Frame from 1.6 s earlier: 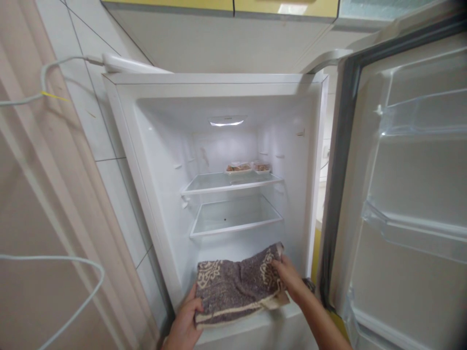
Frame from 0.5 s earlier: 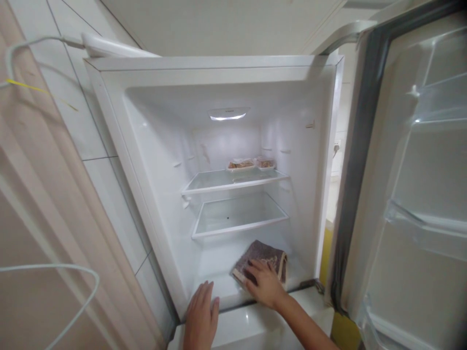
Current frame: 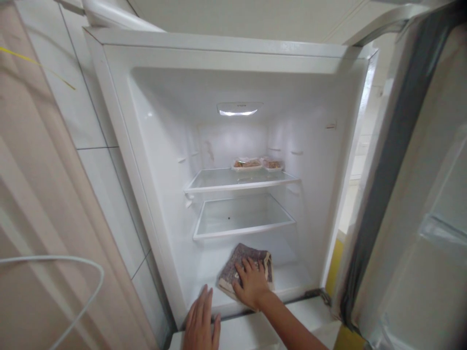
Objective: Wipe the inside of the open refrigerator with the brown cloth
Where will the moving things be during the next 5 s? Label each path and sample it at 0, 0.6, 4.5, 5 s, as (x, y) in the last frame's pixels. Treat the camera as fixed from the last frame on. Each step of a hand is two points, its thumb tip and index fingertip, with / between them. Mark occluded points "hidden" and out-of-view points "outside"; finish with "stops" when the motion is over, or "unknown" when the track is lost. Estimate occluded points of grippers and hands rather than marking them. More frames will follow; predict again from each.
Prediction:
brown patterned cloth: (246, 273) (218, 283) (272, 242) (264, 227)
right hand: (233, 282)/(235, 265) (199, 299)/(201, 276) (260, 243)/(264, 234) (256, 230)/(259, 222)

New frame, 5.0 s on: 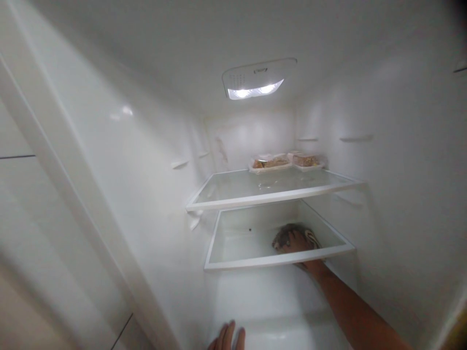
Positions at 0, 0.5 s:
brown patterned cloth: (296, 242) (318, 283)
right hand: (286, 246)/(289, 235) (296, 271)/(297, 273)

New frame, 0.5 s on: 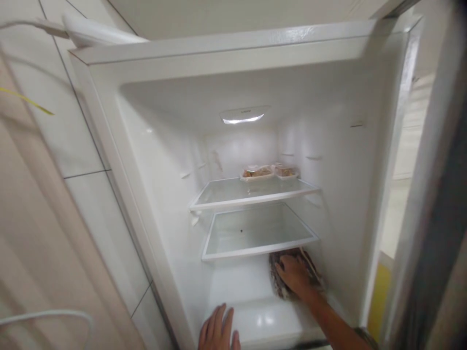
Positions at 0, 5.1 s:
brown patterned cloth: (296, 271) (244, 294)
right hand: (278, 262)/(279, 265) (227, 315)/(229, 293)

